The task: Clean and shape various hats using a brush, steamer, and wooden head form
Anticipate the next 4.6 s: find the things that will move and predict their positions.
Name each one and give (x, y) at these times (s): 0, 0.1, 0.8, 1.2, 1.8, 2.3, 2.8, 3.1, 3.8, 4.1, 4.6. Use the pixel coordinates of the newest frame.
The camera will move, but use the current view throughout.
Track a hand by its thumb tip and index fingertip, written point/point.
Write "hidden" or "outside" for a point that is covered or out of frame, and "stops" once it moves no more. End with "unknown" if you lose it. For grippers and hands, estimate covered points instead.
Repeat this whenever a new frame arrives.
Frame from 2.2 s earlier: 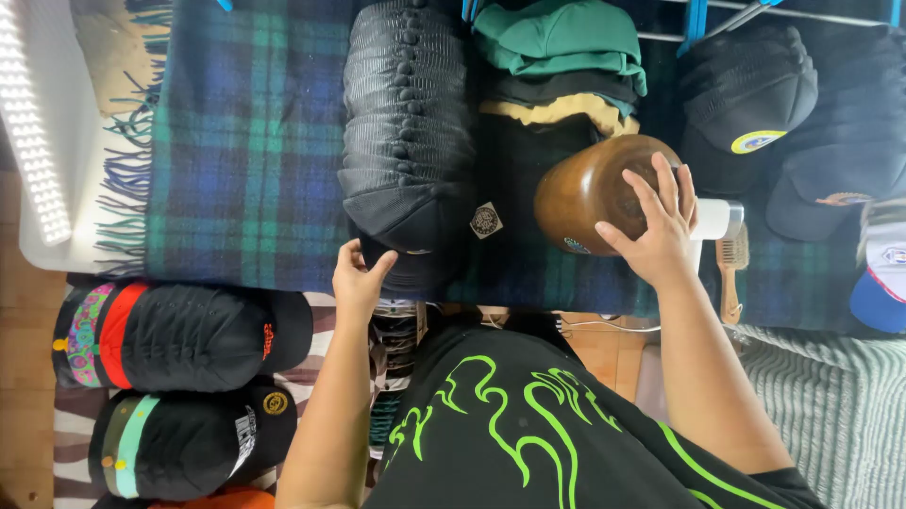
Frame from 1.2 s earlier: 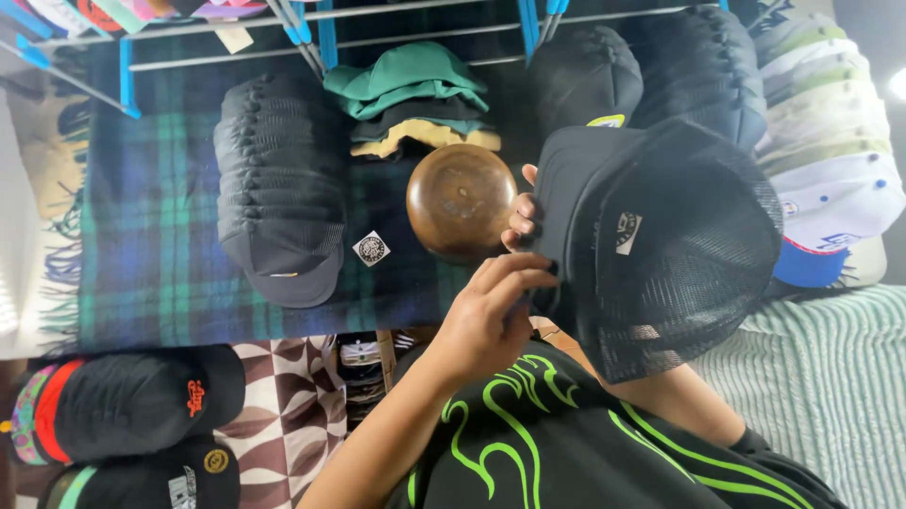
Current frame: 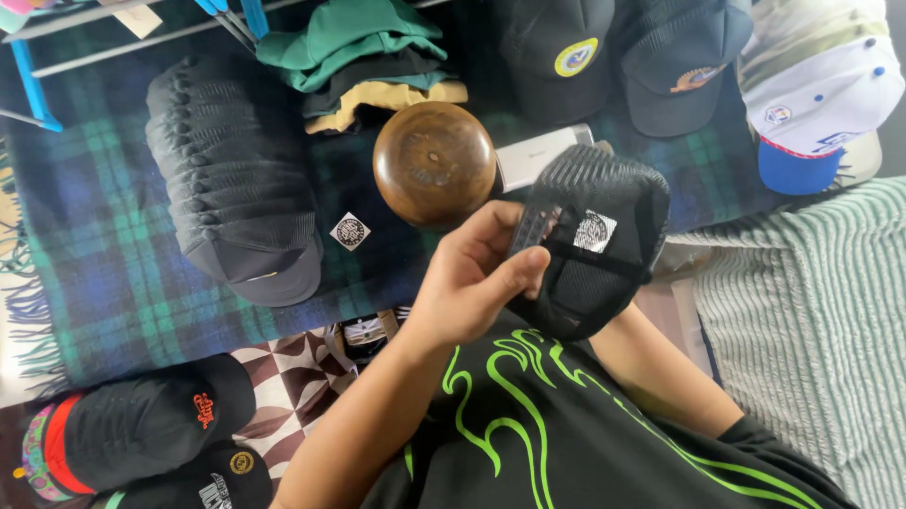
black mesh trucker cap: (592, 243) (579, 232) (459, 185) (447, 189) (449, 184) (441, 180) (447, 187) (447, 186) (457, 192) (448, 190) (448, 189)
left hand: (542, 255)/(543, 228) (542, 251)/(536, 211) (432, 111)/(431, 100) (399, 105)/(399, 118) (429, 153)/(397, 134) (416, 161)/(399, 134) (416, 161)/(403, 135) (409, 170)/(400, 141) (432, 131)/(432, 114) (379, 154)/(387, 135) (416, 248)/(413, 238)
right hand: (563, 220)/(560, 219) (561, 219)/(558, 220) (520, 233)/(529, 237) (499, 251)/(502, 261) (448, 125)/(442, 98) (454, 143)/(452, 109) (451, 142)/(449, 106) (448, 143)/(447, 105) (445, 118)/(444, 105) (491, 122)/(470, 114) (507, 196)/(503, 175)

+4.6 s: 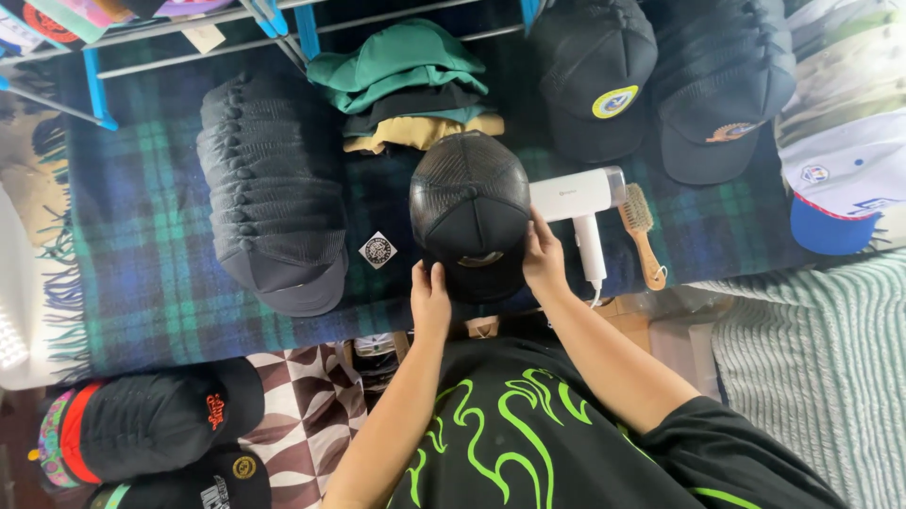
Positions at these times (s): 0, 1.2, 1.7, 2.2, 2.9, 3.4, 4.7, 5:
wooden bristle brush: (641, 232) (458, 235) (435, 222) (427, 122) (492, 288) (488, 206) (543, 276) (579, 203)
left hand: (434, 268)/(432, 257) (454, 274)/(422, 251) (451, 274)/(423, 252) (446, 278)/(420, 254) stops
right hand: (530, 225)/(527, 204) (508, 269)/(486, 248) (485, 229)/(496, 223) (471, 132)/(459, 118) (546, 302)/(525, 293) (536, 240)/(530, 237) (554, 321)/(559, 276) (564, 258)/(570, 239)

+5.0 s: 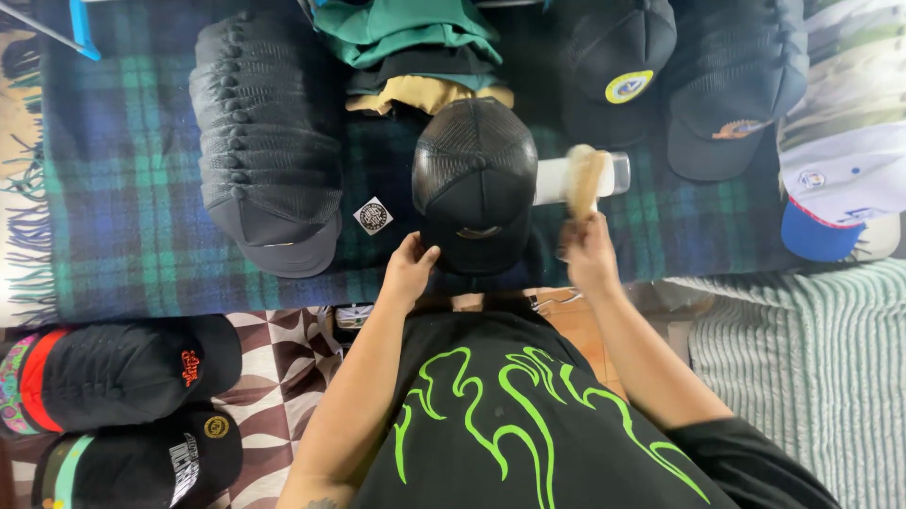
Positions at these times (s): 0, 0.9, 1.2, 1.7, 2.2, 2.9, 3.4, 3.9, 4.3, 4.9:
wooden bristle brush: (582, 185) (586, 182) (476, 238) (495, 217) (550, 188) (448, 298) (492, 254) (485, 240) (559, 240) (500, 261)
right hand: (561, 240)/(569, 222) (616, 211)/(610, 203) (519, 255)/(506, 238) (539, 237)/(522, 238) (545, 244)/(557, 200) (465, 346)/(468, 312) (456, 301)/(495, 277) (447, 287)/(485, 268) (528, 275)/(559, 261) (486, 307)/(507, 278)

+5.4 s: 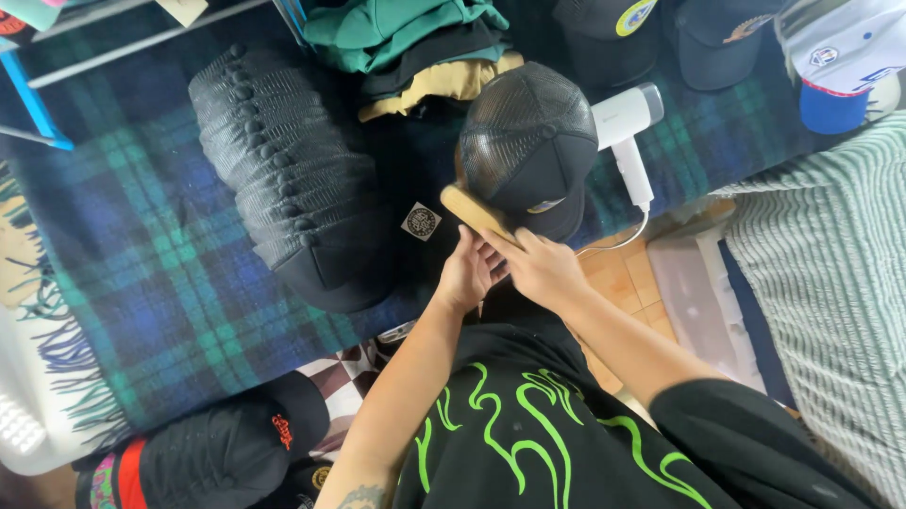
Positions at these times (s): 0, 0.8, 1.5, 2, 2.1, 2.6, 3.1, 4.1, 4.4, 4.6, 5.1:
black mesh trucker cap: (527, 151) (530, 152) (528, 162) (526, 155) (528, 160) (522, 163) (506, 166) (514, 167) (511, 165) (506, 165) (495, 168)
wooden bristle brush: (477, 215) (547, 240) (582, 122) (585, 36) (528, 77) (492, 70) (626, 177) (573, 57) (578, 41) (620, 138) (567, 38)
left hand: (462, 226)/(500, 222) (500, 235)/(501, 235) (503, 234)/(501, 237) (497, 228)/(498, 230) (502, 227)/(483, 219) (497, 235)/(492, 232) (491, 232)/(484, 228) (517, 220)/(472, 215) (512, 218)/(467, 212) (509, 218)/(467, 213) (496, 222)/(456, 220)
right hand: (512, 255)/(486, 237) (585, 278)/(564, 267) (612, 171)/(603, 175) (633, 65)/(637, 61) (594, 100)/(587, 74) (505, 52)/(495, 53) (668, 199)/(658, 180) (613, 77)/(597, 60) (616, 61)/(597, 39) (654, 177)/(642, 141) (593, 86)/(584, 46)

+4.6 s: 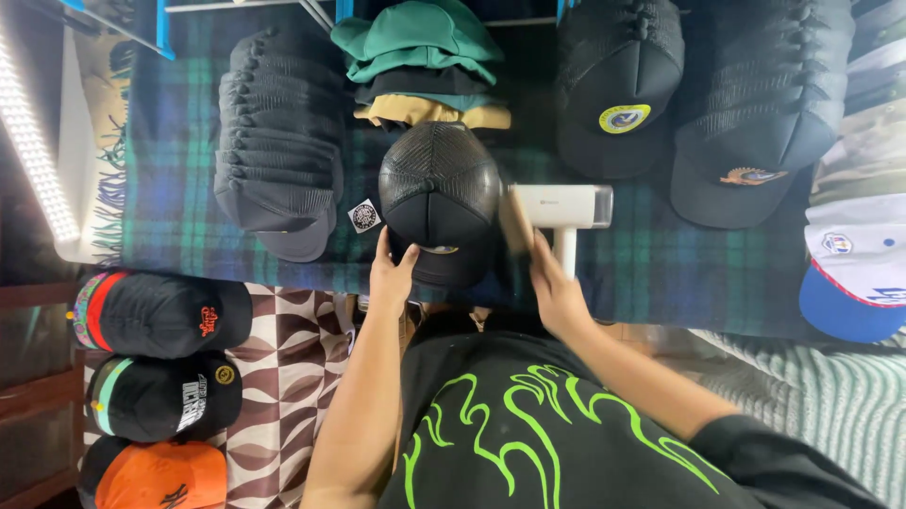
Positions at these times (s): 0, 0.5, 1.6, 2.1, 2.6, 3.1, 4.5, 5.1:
black mesh trucker cap: (440, 202) (437, 201) (454, 200) stops
wooden bristle brush: (518, 222) (489, 115) (433, 332) (523, 251) (477, 319) (429, 306) (420, 268) (478, 286)
left hand: (416, 246)/(389, 226) (409, 245)/(383, 228) (406, 245)/(406, 243) (410, 253)/(413, 256) (413, 253)/(417, 254) (412, 253)/(416, 257) (419, 261)/(418, 250) (415, 261)/(418, 249)
right hand: (536, 271)/(537, 234) (505, 165)/(505, 127) (448, 374)/(445, 350) (502, 295)/(526, 276) (458, 365)/(479, 339) (422, 351)/(431, 328) (438, 311)/(427, 301) (492, 337)/(491, 341)

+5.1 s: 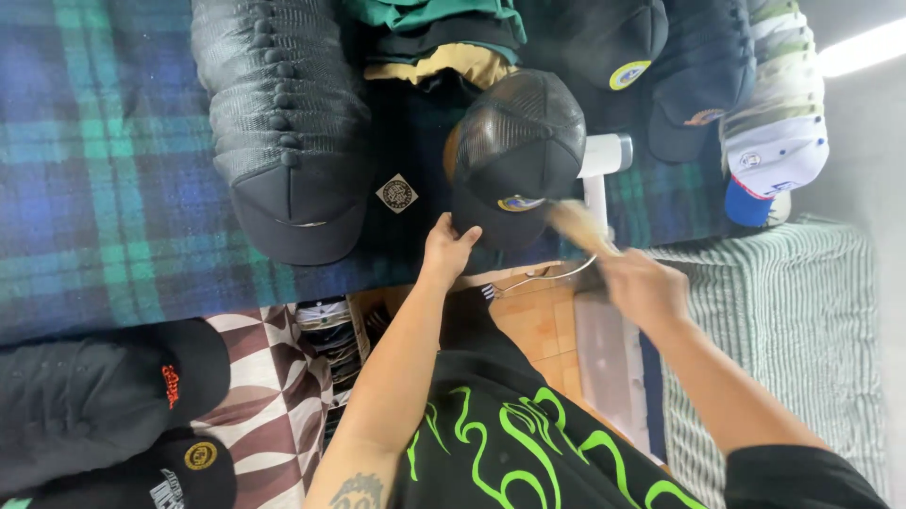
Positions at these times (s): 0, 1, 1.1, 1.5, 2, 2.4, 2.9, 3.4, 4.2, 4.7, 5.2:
black mesh trucker cap: (515, 158) (517, 148) (517, 148) (514, 162) (511, 147) (508, 153) (493, 151) (504, 153) (499, 148) stops
wooden bristle brush: (580, 229) (446, 136) (418, 156) (615, 264) (434, 166) (589, 279) (576, 176) (543, 302) (549, 217) (558, 218) (565, 162)
left hand: (478, 227)/(466, 217) (473, 230)/(464, 221) (472, 232)/(462, 224) (472, 230)/(467, 221) (461, 234)/(462, 227) (464, 235)/(462, 230) (457, 236)/(451, 232) (474, 232)/(462, 229) (487, 214)/(451, 188) (483, 216)/(448, 191) (475, 215)/(443, 191)
right hand: (615, 270)/(610, 275) (490, 176)/(491, 174) (459, 194)/(447, 181) (631, 299)/(625, 279) (455, 205)/(445, 188) (583, 320)/(584, 314) (564, 206)/(574, 192) (555, 343)/(559, 319) (549, 249)/(552, 230) (564, 255)/(564, 234) (550, 221)/(573, 191)

